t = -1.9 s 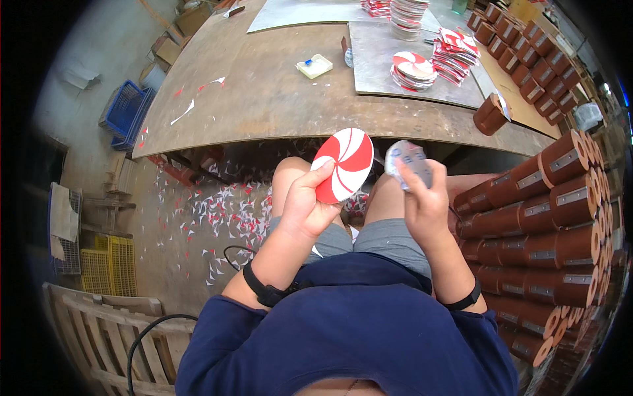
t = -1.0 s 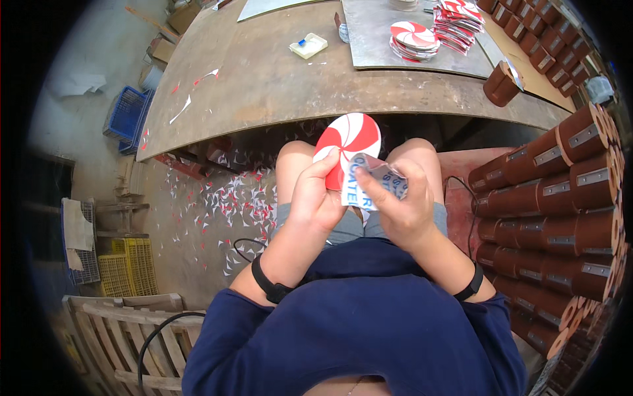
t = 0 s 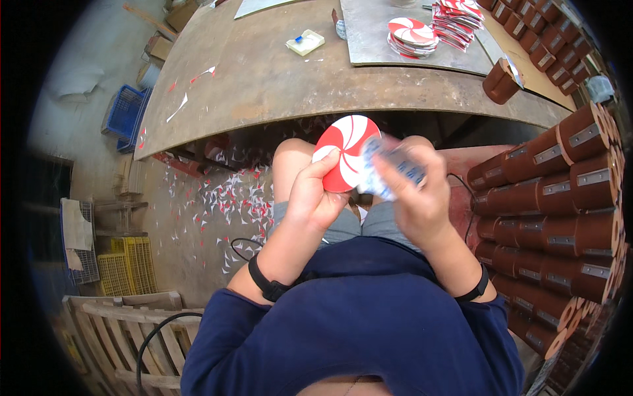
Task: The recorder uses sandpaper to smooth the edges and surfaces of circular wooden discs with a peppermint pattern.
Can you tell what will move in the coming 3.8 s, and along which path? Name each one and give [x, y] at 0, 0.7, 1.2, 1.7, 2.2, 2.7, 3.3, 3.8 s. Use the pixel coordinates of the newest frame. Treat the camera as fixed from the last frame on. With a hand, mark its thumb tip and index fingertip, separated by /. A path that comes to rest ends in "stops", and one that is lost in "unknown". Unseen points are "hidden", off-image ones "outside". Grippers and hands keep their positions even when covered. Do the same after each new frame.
red and white peppermint disc: [345, 152] [353, 168] [348, 159] [353, 156] [354, 155] [352, 156] [346, 152] [355, 156]
folded brown sandpaper: [390, 168] [453, 146] [426, 149] [403, 161] [440, 143] [407, 172] [404, 169] [392, 173]
left hand: [335, 150]/[348, 136] [345, 168]/[345, 136] [338, 156]/[324, 126] [344, 149]/[356, 133] [344, 152]/[358, 130] [343, 148]/[358, 131] [339, 143]/[348, 131] [346, 149]/[357, 131]
right hand: [392, 181]/[374, 161] [477, 146]/[438, 127] [433, 165]/[427, 138] [389, 176]/[393, 150] [422, 161]/[423, 134] [394, 188]/[386, 170] [396, 186]/[387, 166] [390, 187]/[380, 173]

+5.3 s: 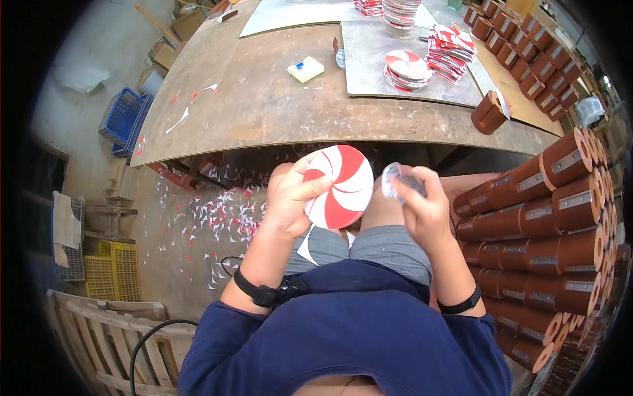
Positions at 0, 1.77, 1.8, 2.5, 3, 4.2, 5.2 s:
red and white peppermint disc: [335, 186] [344, 175] [345, 176] [344, 177] [346, 185] [345, 182] [343, 173]
folded brown sandpaper: [403, 183] [403, 184] [394, 189] [407, 181] [389, 196] [410, 185] [416, 171]
left hand: [331, 178]/[334, 153] [331, 173]/[342, 161] [333, 175]/[344, 164] [329, 177]/[335, 161] [338, 181]/[350, 164] [330, 179]/[344, 164] [334, 171]/[340, 154]
right hand: [403, 201]/[395, 184] [395, 202]/[387, 183] [392, 202]/[381, 187] [400, 194]/[394, 179] [388, 205]/[376, 193] [403, 205]/[396, 183] [397, 194]/[398, 171]

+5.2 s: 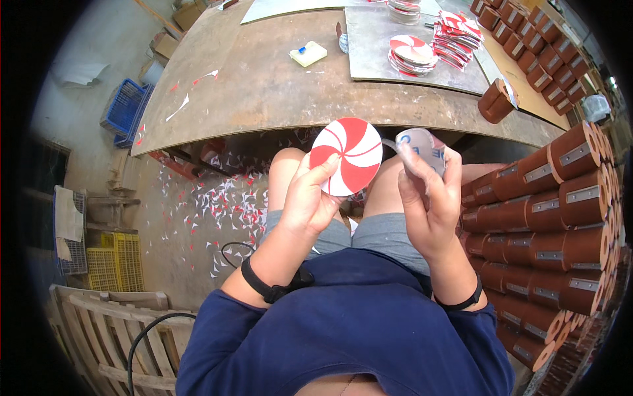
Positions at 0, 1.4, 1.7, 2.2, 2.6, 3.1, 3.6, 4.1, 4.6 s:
red and white peppermint disc: [345, 156] [342, 171] [341, 169] [348, 178] [348, 162] [345, 161] [346, 159] [336, 157] [332, 154]
folded brown sandpaper: [421, 154] [411, 169] [400, 181] [410, 167] [412, 159] [410, 179] [376, 177] [380, 181] [394, 179]
left hand: [335, 154]/[342, 137] [333, 169]/[335, 148] [330, 165]/[333, 146] [342, 172]/[338, 145] [340, 160]/[349, 144] [334, 159]/[344, 143] [336, 160]/[346, 147] [330, 155]/[338, 143] [324, 154]/[333, 141]
right hand: [401, 179]/[401, 153] [413, 186]/[401, 167] [396, 198]/[382, 183] [391, 180]/[395, 164] [392, 178]/[398, 155] [399, 194]/[395, 176] [375, 192]/[367, 171] [383, 191]/[373, 174] [390, 193]/[382, 176]

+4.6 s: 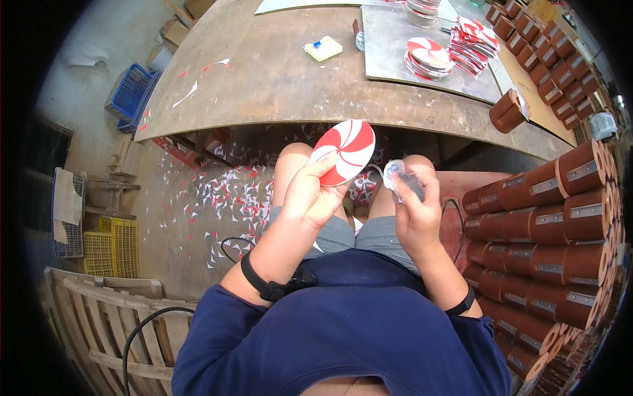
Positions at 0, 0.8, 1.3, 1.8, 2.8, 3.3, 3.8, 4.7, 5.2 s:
red and white peppermint disc: [342, 152] [345, 157] [346, 155] [350, 157] [349, 156] [347, 155] [348, 154] [349, 150] [372, 173]
folded brown sandpaper: [403, 181] [411, 164] [374, 192] [398, 173] [396, 171] [374, 198] [372, 199] [402, 199] [440, 168]
left hand: [334, 152]/[343, 139] [335, 157]/[346, 143] [335, 155]/[349, 143] [340, 155]/[350, 141] [339, 156]/[350, 142] [339, 153]/[350, 141] [337, 154]/[350, 142] [336, 151]/[343, 133] [363, 166]/[358, 141]
right hand: [398, 195]/[392, 178] [408, 182]/[403, 161] [379, 204]/[372, 181] [394, 189]/[390, 167] [388, 195]/[384, 175] [375, 209]/[367, 192] [375, 211]/[366, 193] [391, 214]/[390, 193] [414, 181]/[428, 154]

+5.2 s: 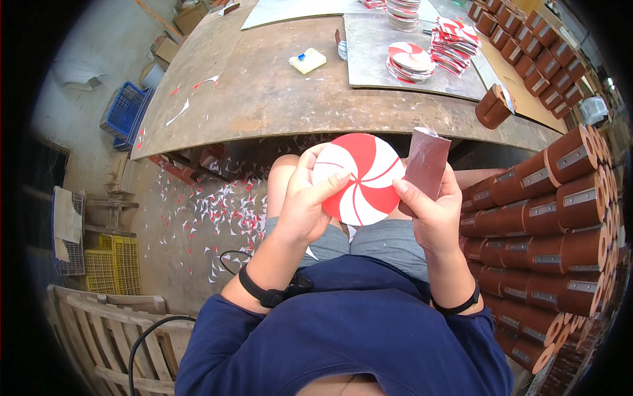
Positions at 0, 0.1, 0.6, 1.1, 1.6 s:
red and white peppermint disc: [358, 179] [358, 171] [351, 175] [341, 173] [344, 171]
folded brown sandpaper: [424, 169] [423, 169] [396, 189] [419, 169] [380, 197]
left hand: [348, 173]/[343, 148] [348, 169]/[341, 147] [345, 168]/[356, 152] [336, 167]/[343, 149] [339, 163]/[350, 151]
right hand: [399, 184]/[412, 156] [399, 176]/[411, 154] [396, 196]/[383, 181] [411, 189]/[404, 171] [379, 209]/[375, 198]

